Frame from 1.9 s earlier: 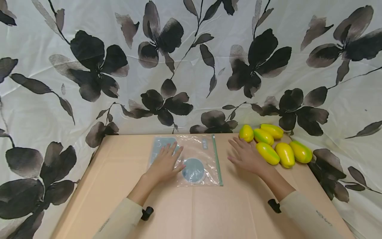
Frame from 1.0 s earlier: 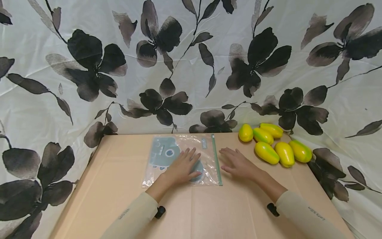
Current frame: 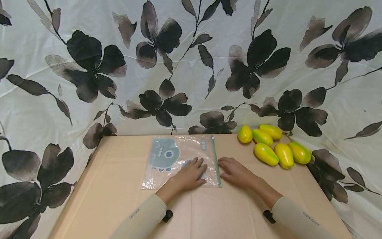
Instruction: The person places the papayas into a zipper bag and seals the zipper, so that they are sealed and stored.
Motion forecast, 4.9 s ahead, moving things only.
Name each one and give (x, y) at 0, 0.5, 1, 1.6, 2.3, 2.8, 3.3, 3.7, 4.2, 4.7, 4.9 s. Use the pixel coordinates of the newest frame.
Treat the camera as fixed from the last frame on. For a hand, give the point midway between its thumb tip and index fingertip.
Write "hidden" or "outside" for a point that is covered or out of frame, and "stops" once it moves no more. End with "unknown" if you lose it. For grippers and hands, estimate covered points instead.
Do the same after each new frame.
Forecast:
left hand: (206, 174) (206, 174) (207, 172) (209, 166) (212, 164) (211, 165) (209, 164) stops

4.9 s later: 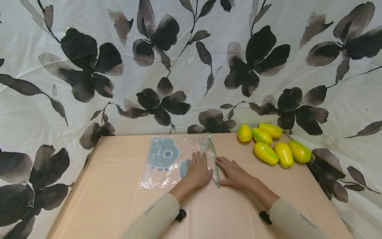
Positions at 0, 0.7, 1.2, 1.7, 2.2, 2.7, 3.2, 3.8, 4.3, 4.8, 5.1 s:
right hand: (215, 173) (215, 167) (214, 162) stops

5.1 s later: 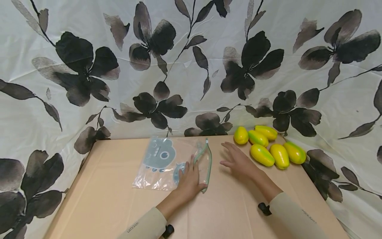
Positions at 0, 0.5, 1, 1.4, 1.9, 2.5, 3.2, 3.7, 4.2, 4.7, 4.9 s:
yellow-green papaya: (263, 155) (263, 155) (262, 155) (261, 155) (258, 157) (257, 157) (253, 158) (239, 157) (223, 158) (215, 159) (213, 159)
right hand: (220, 154) (246, 146) (257, 150) (257, 153) (255, 156) (254, 155) (252, 158) (239, 156) (223, 157) (217, 159) (215, 159)

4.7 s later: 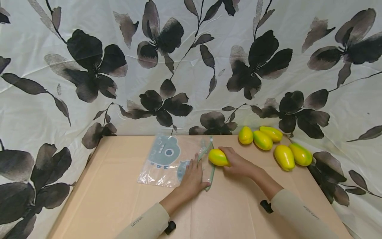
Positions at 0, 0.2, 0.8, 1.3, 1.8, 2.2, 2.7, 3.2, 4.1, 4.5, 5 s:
yellow-green papaya: (220, 158) (217, 158) (213, 156) (208, 155) (202, 150) (200, 148) stops
right hand: (221, 158) (219, 158) (213, 157) (213, 156) (209, 154) (207, 154) (208, 153) (225, 153) (275, 147) (279, 148) (280, 150)

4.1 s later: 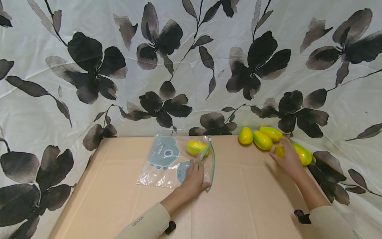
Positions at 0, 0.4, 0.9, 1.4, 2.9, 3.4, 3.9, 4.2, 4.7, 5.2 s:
yellow-green papaya: (284, 157) (283, 157) (283, 157) (283, 158) (280, 160) (271, 158) (253, 154) (241, 154) (227, 157) (220, 157)
right hand: (275, 146) (279, 148) (280, 149) (282, 153) (280, 159) (271, 157) (253, 154) (242, 154) (228, 158) (221, 158)

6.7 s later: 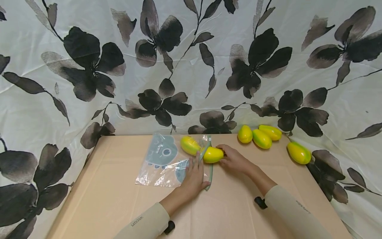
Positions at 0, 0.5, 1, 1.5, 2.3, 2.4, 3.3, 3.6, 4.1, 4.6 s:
yellow-green papaya: (212, 155) (208, 156) (203, 155) (200, 153) (197, 151) stops
right hand: (217, 154) (214, 154) (211, 153) (210, 152) (210, 150) (210, 150) (244, 149) (262, 145) (288, 140) (297, 147)

